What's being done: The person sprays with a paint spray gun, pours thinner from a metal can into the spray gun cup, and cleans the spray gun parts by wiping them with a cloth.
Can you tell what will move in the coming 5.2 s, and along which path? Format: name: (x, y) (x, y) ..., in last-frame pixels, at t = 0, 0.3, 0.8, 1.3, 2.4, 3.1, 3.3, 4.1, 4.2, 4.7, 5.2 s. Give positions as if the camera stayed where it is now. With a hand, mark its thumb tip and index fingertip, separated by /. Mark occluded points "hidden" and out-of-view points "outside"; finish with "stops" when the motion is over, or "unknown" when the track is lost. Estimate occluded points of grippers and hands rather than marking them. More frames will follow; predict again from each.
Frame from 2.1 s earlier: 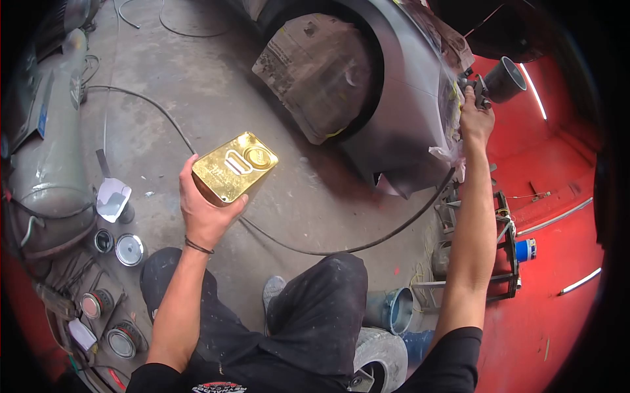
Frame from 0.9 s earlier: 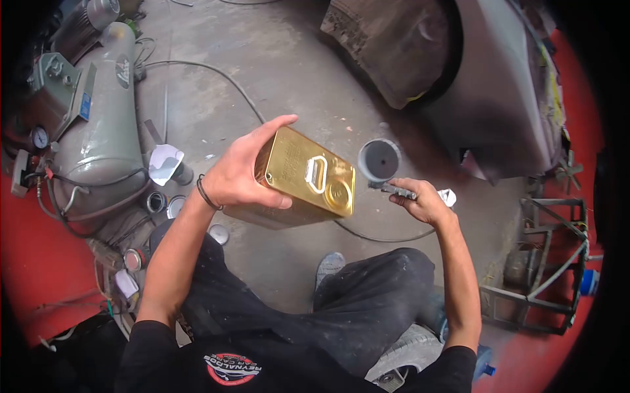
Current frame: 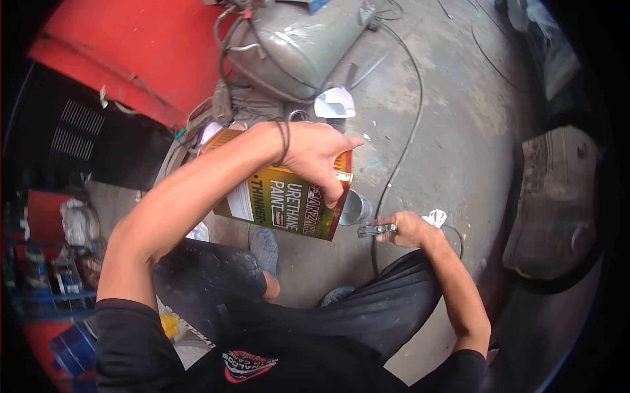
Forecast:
gold metal paint thinner can: (281, 189) (257, 186) (249, 180) (171, 219) (184, 196) stops
paint spray gun with gray cup: (364, 220) (346, 219) (337, 189) (430, 147) (513, 158) (515, 233) (496, 228) (495, 243) (499, 245) (505, 238) (491, 235)
left hand: (326, 200)/(354, 140) (299, 198)/(323, 140) (220, 200)/(229, 140) (176, 239)/(148, 230) (437, 201)/(442, 199) (457, 258)/(460, 262) (434, 264)/(433, 264) (346, 262)/(349, 254) (349, 260)/(353, 252) (343, 262)/(348, 253) (343, 256)/(348, 246)
right hand: (380, 240)/(373, 226) (358, 236)/(351, 222) (346, 215)/(343, 199) (430, 162)/(428, 168) (498, 159)/(487, 164) (493, 229)/(483, 233) (477, 226)/(470, 237) (479, 240)/(467, 254) (483, 241)/(468, 255) (492, 232)/(470, 247) (471, 231)/(469, 239)

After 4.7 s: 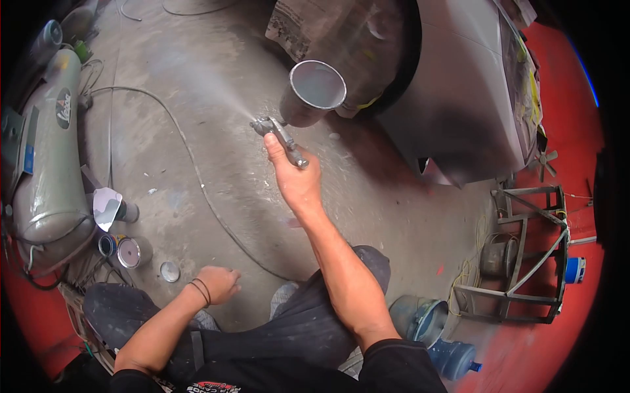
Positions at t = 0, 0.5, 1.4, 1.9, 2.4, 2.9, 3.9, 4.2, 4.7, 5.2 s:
gold metal paint thinner can: (140, 380) (140, 380) (140, 380) (140, 380) (140, 380) (140, 380) (140, 380) (141, 386) (135, 371) (137, 355)
paint spray gun with gray cup: (291, 121) (282, 134) (278, 103) (270, 91) (262, 79) (255, 89) (226, 112) (178, 151) (171, 294) (172, 296)
white wiping cloth: outside outside outside outside outside (83, 372) (103, 330) stops
left hand: (238, 288)/(235, 278) (232, 285)/(228, 275) (260, 319)/(256, 313) outside outside (81, 392)/(80, 390) (166, 372)/(160, 391) (151, 380)/outside (151, 392)/(114, 371) (141, 366)/(108, 327)
right hand: (269, 136)/(277, 166) (261, 157)/(271, 161) (259, 120)/(263, 128) (222, 116)/(237, 101) (245, 101)/(256, 108) (242, 105)/(257, 121) (230, 135)/(234, 128) (190, 169)/(189, 165) (189, 289)/(178, 285) (189, 295)/(179, 290)

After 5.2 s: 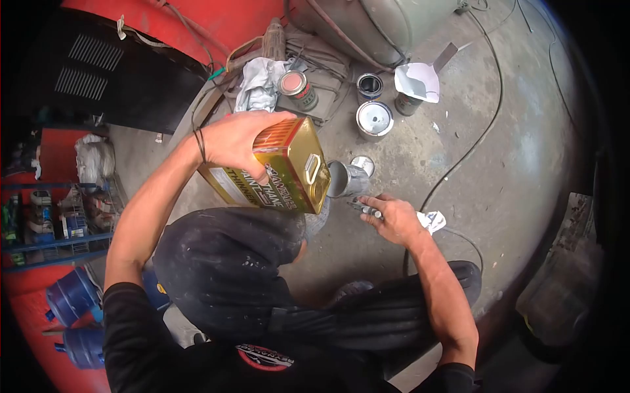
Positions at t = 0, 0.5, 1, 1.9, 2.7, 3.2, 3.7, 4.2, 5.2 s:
gold metal paint thinner can: (271, 169) (263, 171) (246, 173) (217, 151) stops
paint spray gun with gray cup: (354, 193) (345, 189) (342, 187) (374, 211) (317, 168) (302, 178) (296, 174) (341, 131) (510, 192)
white wiping cloth: (259, 85) (259, 85) (259, 85) (259, 85) (259, 85) (259, 85) (190, 94) hidden (518, 259)
left hand: (259, 180)/(296, 120) (259, 178)/(285, 113) (218, 198)/(209, 150) (272, 199)/(265, 192) (307, 176)/(321, 173) (304, 184)/(312, 175) (298, 182)/(305, 171) (337, 117)/(350, 119) (512, 206)/(504, 210)
right hand: (366, 217)/(364, 200) (356, 214)/(355, 197) (351, 216)/(345, 195) (375, 229)/(375, 214) (313, 190)/(315, 175) (249, 114)/(233, 109) (166, 79)/(157, 83) unknown

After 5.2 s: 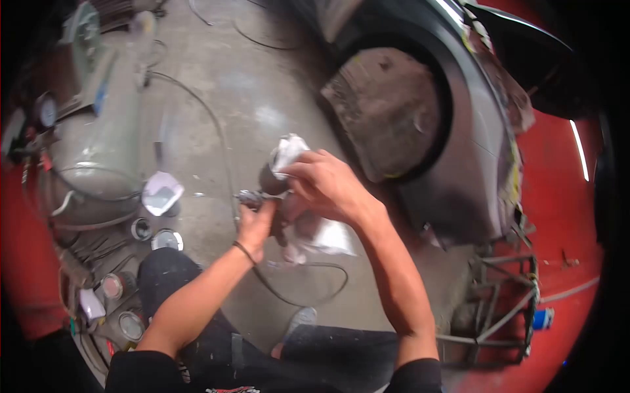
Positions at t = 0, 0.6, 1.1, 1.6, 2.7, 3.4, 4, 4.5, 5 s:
paint spray gun with gray cup: (268, 192) (284, 199) (294, 200) (313, 204) (294, 213) (285, 210) (304, 214) (312, 211) (294, 209)
white wiping cloth: (310, 216) (314, 200) (327, 213) (335, 223) (325, 211) (323, 215) (333, 211) (335, 242) (320, 241)
left hand: (276, 197)/(277, 201) (291, 202)/(279, 204) (301, 207)/(286, 209) (320, 214)/(299, 211) (305, 224)/(279, 218) (286, 207)/(293, 213) (314, 223)/(303, 216) (326, 227)/(301, 211) (311, 221)/(288, 208)
right hand: (300, 181)/(287, 170) (302, 171)/(310, 160) (326, 178)/(327, 164) (359, 222)/(352, 213) (313, 241)/(314, 228) (336, 195)/(345, 185) (343, 218)/(344, 209) (340, 249)/(331, 233) (316, 240)/(310, 233)

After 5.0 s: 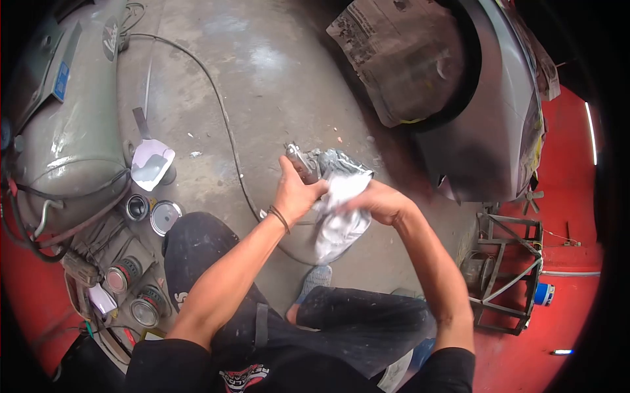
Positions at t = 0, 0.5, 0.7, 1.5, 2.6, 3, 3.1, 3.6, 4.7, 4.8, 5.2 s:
paint spray gun with gray cup: (308, 165) (301, 164) (304, 162) (294, 164) (338, 159) (329, 153) (320, 152) (309, 145) (294, 159) (313, 161) (326, 164)
white wiping cloth: (342, 204) (325, 180) (338, 179) (334, 160) (366, 185) (364, 180) (359, 180) (363, 150) (325, 156) (341, 183) (347, 194)
left hand: (328, 179)/(300, 163) (310, 171)/(293, 162) (307, 166)/(300, 160) (294, 159)/(314, 165) (362, 178)/(315, 142) (335, 165)/(302, 140) (330, 160)/(297, 138) (319, 150)/(299, 146) (307, 162)/(282, 160) (320, 167)/(294, 159) (333, 177)/(297, 148)
right hand: (339, 206)/(330, 195) (338, 195)/(330, 186) (351, 192)/(339, 178) (339, 150)/(335, 137) (369, 177)/(373, 171) (360, 181)/(358, 171) (361, 166)/(355, 159) (379, 151)/(392, 129) (338, 196)/(335, 159) (343, 218)/(335, 175) (345, 184)/(346, 183)

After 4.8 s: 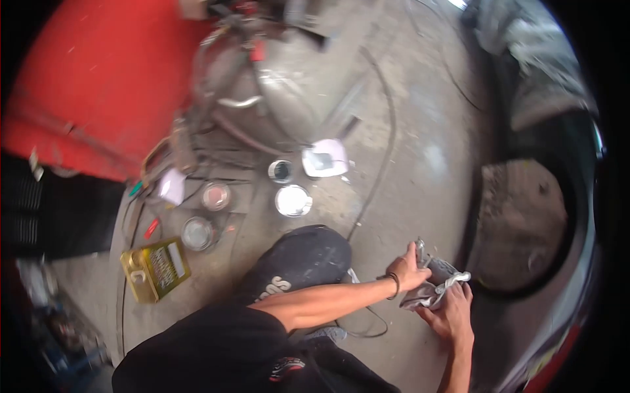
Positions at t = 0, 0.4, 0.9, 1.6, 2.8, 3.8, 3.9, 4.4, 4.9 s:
paint spray gun with gray cup: (430, 264) (445, 272) (450, 266) (369, 341) (254, 268) (301, 278) stops
white wiping cloth: (436, 291) (428, 300) (471, 317) (417, 215) (369, 225) (427, 253) (428, 250) (383, 232) (353, 278)
small round cup lid: hidden hidden hidden (291, 244) (291, 244) (337, 232) (353, 227) hidden hidden
left hand: (425, 270)/(414, 251) (426, 283)/(421, 245) (419, 256)/(419, 257) (365, 259)/(378, 253) (270, 251)/(270, 255) (340, 222)/(335, 225) (347, 218)/(355, 221) (377, 234)/(375, 224) (366, 255)/(370, 258)
right hand: (419, 312)/(437, 284) (434, 293)/(432, 293) (484, 338)/(495, 323) (412, 239)/(403, 228) (383, 227)/(364, 220) (441, 261)/(429, 247) (432, 250)/(427, 243) (382, 245)/(382, 233) (379, 276)/(375, 269)

